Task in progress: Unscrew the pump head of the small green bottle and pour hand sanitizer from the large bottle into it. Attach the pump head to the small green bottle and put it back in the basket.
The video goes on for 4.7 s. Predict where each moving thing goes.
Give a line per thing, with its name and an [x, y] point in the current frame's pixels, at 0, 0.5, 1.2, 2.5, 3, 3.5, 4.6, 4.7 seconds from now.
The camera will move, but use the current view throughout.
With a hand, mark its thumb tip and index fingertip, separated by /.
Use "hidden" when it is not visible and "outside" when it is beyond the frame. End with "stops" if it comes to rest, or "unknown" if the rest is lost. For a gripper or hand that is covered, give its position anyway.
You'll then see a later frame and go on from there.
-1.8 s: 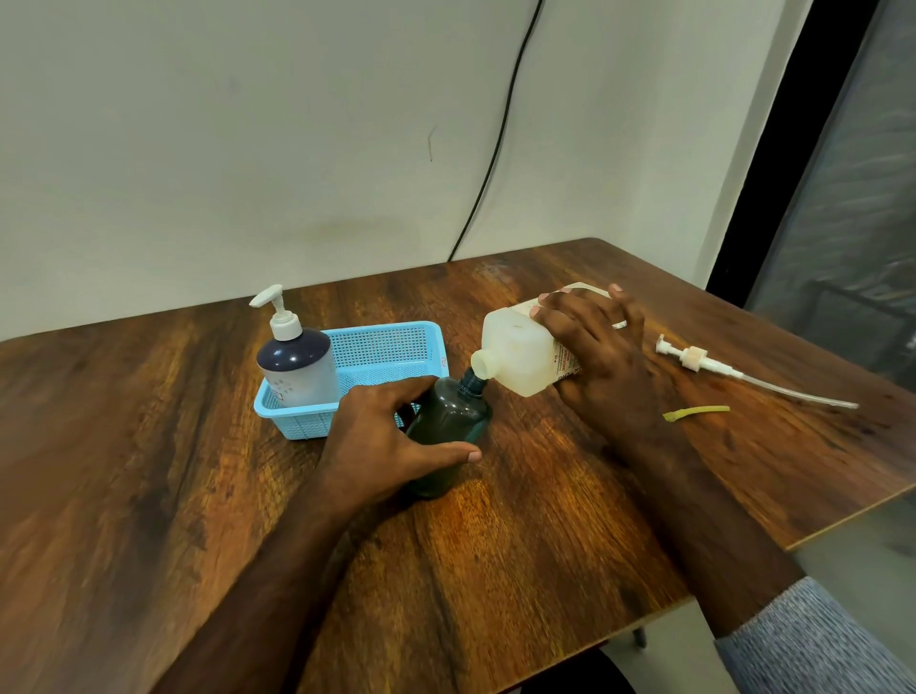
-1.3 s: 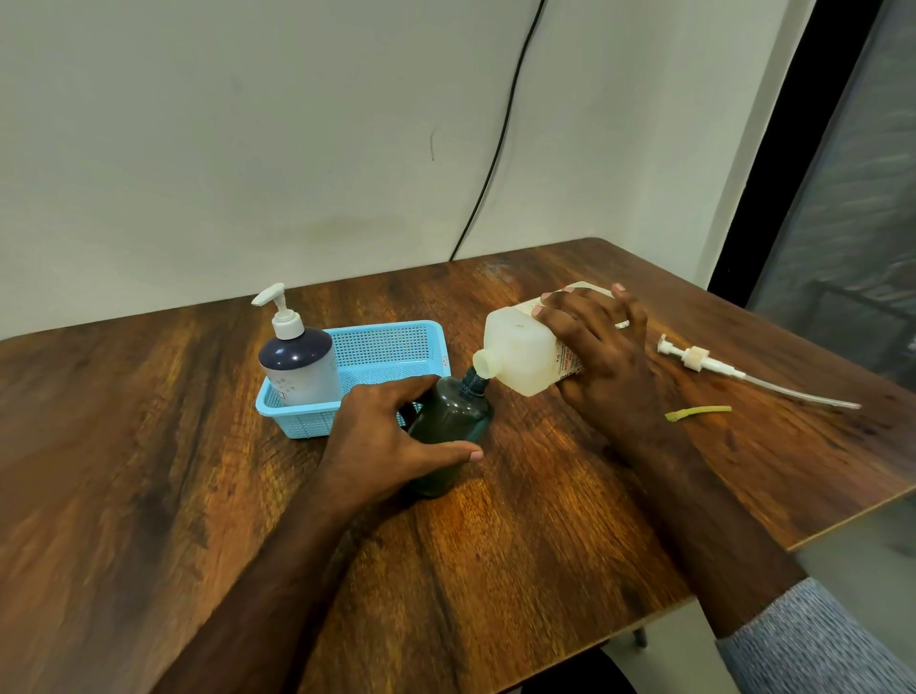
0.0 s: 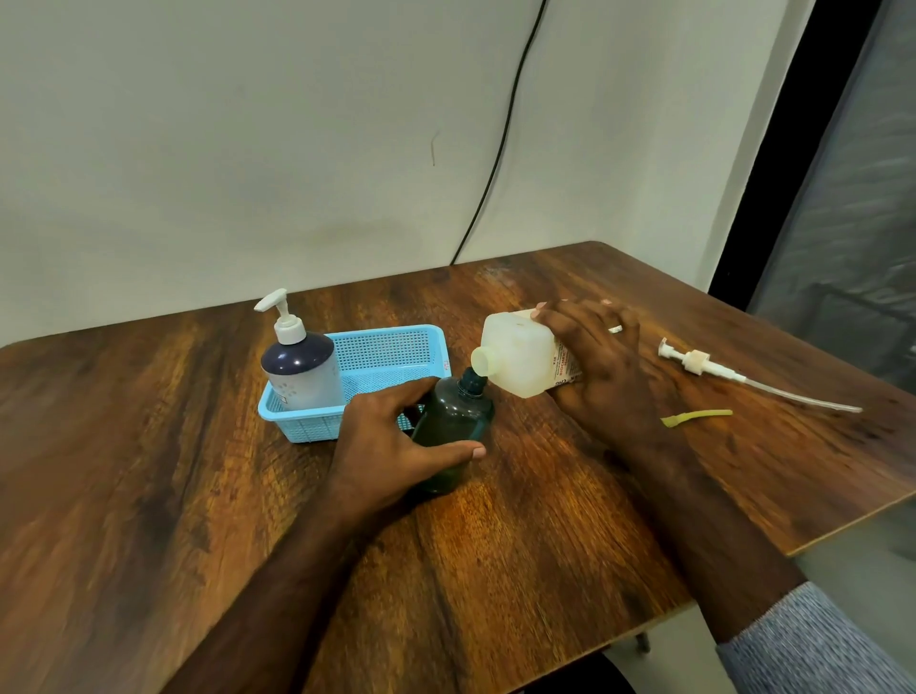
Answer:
small green bottle: [455, 428] [456, 425] [487, 421] [532, 422] [505, 417] [505, 418] stops
large translucent sanitizer bottle: [541, 351] [540, 350] [548, 356] [570, 348] stops
green pump head with yellow tube: [674, 421] [674, 421] [674, 421] [630, 383] [566, 256] [563, 250] [508, 353] [504, 352]
left hand: [484, 440]/[451, 374] [485, 436]/[450, 373] [511, 434]/[481, 378] [548, 443]/[519, 375] [524, 436]/[494, 374] [524, 436]/[497, 377] [506, 422]/[486, 366] [506, 420]/[489, 364]
right hand: [531, 372]/[538, 313] [529, 375]/[537, 314] [518, 372]/[561, 314] [605, 363]/[599, 323] [570, 232]/[583, 194] [568, 229]/[580, 190] [476, 368]/[514, 345] [466, 372]/[502, 334]

